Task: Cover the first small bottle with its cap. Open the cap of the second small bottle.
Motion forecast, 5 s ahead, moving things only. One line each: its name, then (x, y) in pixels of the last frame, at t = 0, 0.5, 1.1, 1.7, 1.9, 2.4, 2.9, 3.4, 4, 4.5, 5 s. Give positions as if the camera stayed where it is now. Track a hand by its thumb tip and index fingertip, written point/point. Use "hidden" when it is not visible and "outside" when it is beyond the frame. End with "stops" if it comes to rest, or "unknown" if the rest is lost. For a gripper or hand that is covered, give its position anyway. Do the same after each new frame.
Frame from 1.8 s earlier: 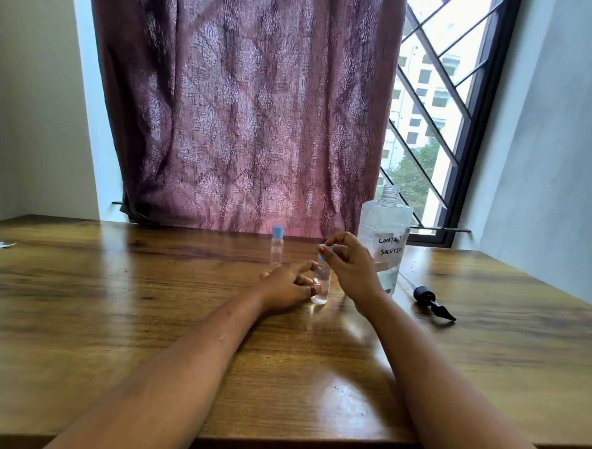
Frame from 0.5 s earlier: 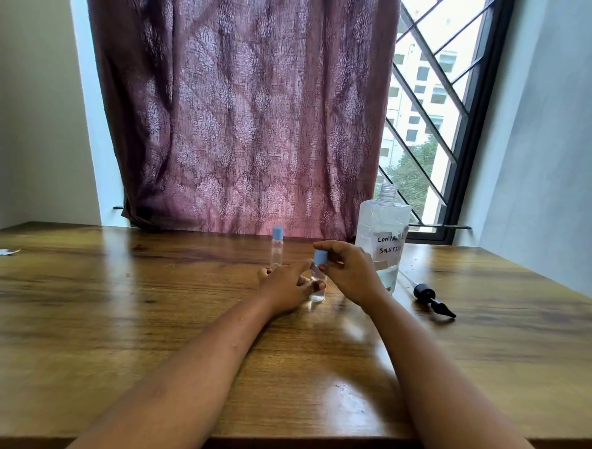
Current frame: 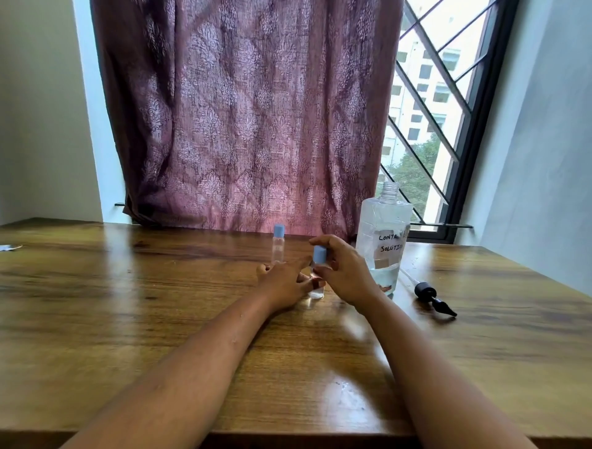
small clear bottle: (317, 280) (317, 280) (318, 278) (312, 263) (308, 258) hidden hidden hidden hidden hidden hidden
small blue cap: (319, 255) (319, 254) (320, 252) (316, 241) (311, 237) hidden hidden hidden hidden hidden (312, 231)
small clear bottle: (278, 251) (278, 251) (278, 251) (278, 251) (278, 251) (278, 251) (285, 263) (301, 273) stops
small blue cap: (278, 231) (278, 231) (278, 231) (278, 231) (278, 231) (278, 231) (284, 237) (302, 249) (305, 246) stops
left hand: (322, 274)/(317, 256) (323, 273)/(316, 257) (324, 275)/(315, 257) (286, 265)/(282, 244) (268, 253)/(265, 241) (265, 254)/(266, 246) (284, 262)/(280, 258) (310, 271)/(307, 262) (308, 272)/(299, 267) (305, 276)/(301, 266) (308, 274)/(308, 258)
right hand: (313, 269)/(313, 243) (313, 270)/(313, 241) (313, 259)/(313, 243) (305, 264)/(314, 251) (304, 260)/(312, 248) (286, 221)/(294, 195) (288, 237)/(282, 235) (304, 252)/(289, 240) (284, 247)/(285, 242) (303, 250)/(288, 247) (298, 250)/(298, 245)

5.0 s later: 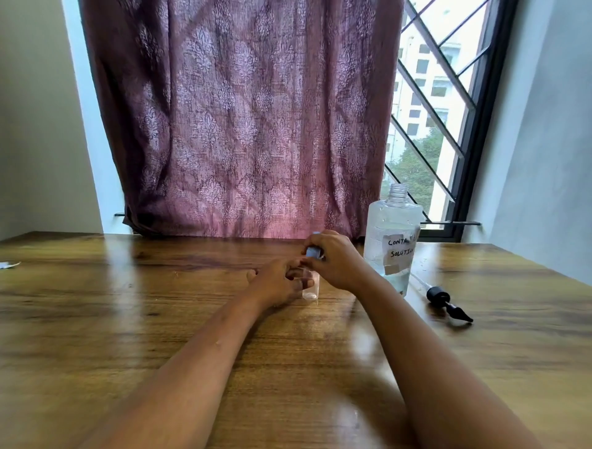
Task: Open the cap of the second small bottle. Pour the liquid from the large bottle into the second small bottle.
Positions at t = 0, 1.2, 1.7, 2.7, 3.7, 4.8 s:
small clear bottle: (311, 281) (298, 278) (305, 275) (296, 272) stops
small blue cap: (313, 252) (320, 279) stops
large clear labelled bottle: (390, 243) (390, 243) (390, 243) (360, 250) (361, 255) (362, 250)
left hand: (316, 282)/(314, 265) (308, 282)/(296, 265) (314, 277)/(306, 263) (300, 268)/(292, 252) (290, 269)/(289, 252) (290, 270)/(289, 251)
right hand: (303, 258)/(304, 252) (322, 264)/(324, 251) (356, 228)/(409, 197) (351, 269)/(356, 213) (361, 272)/(340, 222) (367, 268)/(338, 221)

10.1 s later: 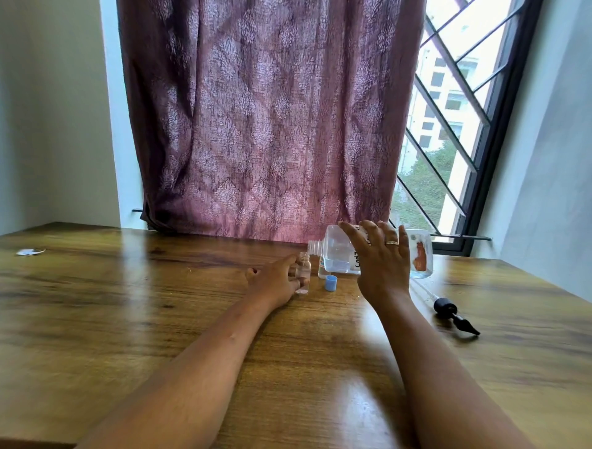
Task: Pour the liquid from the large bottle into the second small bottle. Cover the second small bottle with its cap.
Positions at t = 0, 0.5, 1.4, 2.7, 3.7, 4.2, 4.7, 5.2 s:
small blue cap: (330, 283) (330, 283) (330, 283) (330, 283) (330, 283) (328, 272) (325, 260) (322, 247)
left hand: (302, 276)/(298, 254) (301, 276)/(299, 256) (304, 275)/(296, 252) (304, 276)/(295, 252) (309, 273)/(300, 259) (312, 277)/(309, 268) (312, 281)/(305, 267) (306, 288)/(311, 268)
right hand: (377, 267)/(347, 222) (378, 270)/(347, 224) (376, 269)/(347, 223) (376, 268)/(350, 221) (355, 235)/(412, 215) (324, 276)/(319, 264) (327, 283)/(319, 280) (316, 250)/(324, 240)

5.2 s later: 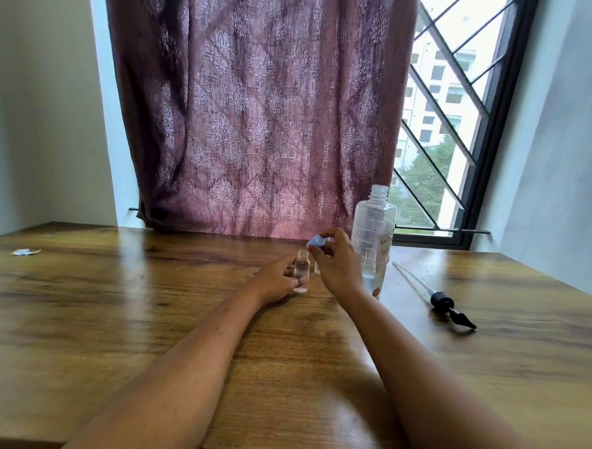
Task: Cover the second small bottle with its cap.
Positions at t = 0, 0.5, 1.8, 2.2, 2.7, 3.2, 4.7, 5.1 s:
small clear bottle: (317, 267) (317, 267) (317, 267) hidden hidden hidden (323, 256) (323, 257)
small clear bottle: (302, 272) (306, 278) (311, 281) (312, 282) (314, 283) (317, 284) (302, 274) (299, 260)
small blue cap: (316, 243) (307, 251) (313, 257) (315, 255) (317, 255) (320, 258) (303, 250) (300, 240)
left hand: (302, 284)/(307, 264) (316, 282)/(313, 263) (314, 287)/(316, 274) (314, 286)/(320, 278) (318, 286)/(315, 285) (331, 287)/(328, 277) (300, 274)/(296, 259) (300, 267)/(303, 258)
right hand: (310, 245)/(319, 235) (303, 257)/(307, 246) (308, 241)/(320, 245) (305, 260)/(304, 251) (310, 257)/(302, 247) (319, 229)/(323, 245) (312, 267)/(318, 248) (305, 288)/(299, 276)

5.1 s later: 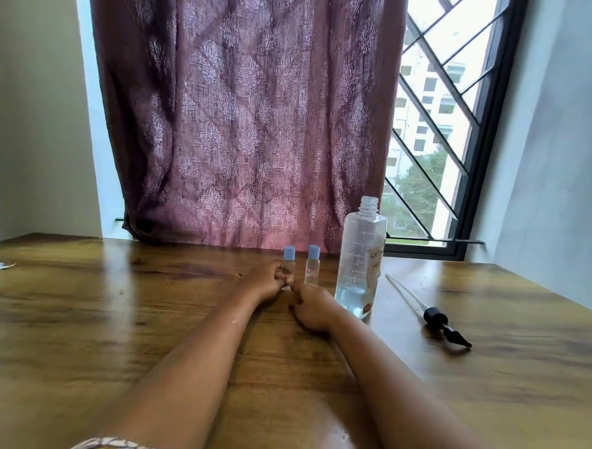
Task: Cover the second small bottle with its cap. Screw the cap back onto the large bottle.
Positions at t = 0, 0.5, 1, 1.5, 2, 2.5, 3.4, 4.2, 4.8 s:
large clear labelled bottle: (360, 260) (360, 260) (360, 260) (360, 260) (346, 257) (341, 262) (350, 266) (348, 266) (357, 269)
black pump cap with tube: (439, 321) (439, 321) (430, 303) (421, 285) (412, 267) (508, 82) (380, 161) (359, 190) (370, 187)
left hand: (289, 281)/(292, 271) (287, 283)/(282, 264) (291, 261)/(278, 227) (393, 280)/(332, 245) (360, 276)/(332, 258) (354, 277)/(329, 256) (361, 282)/(339, 247) (366, 269)/(351, 251) (369, 275)/(354, 254)
right hand: (293, 304)/(288, 291) (278, 303)/(288, 287) (358, 290)/(338, 289) (427, 334)/(408, 325) (400, 277)/(400, 267) (471, 69)/(465, 107) (358, 168)/(364, 183) (351, 186)/(356, 164) (325, 190)/(389, 141)

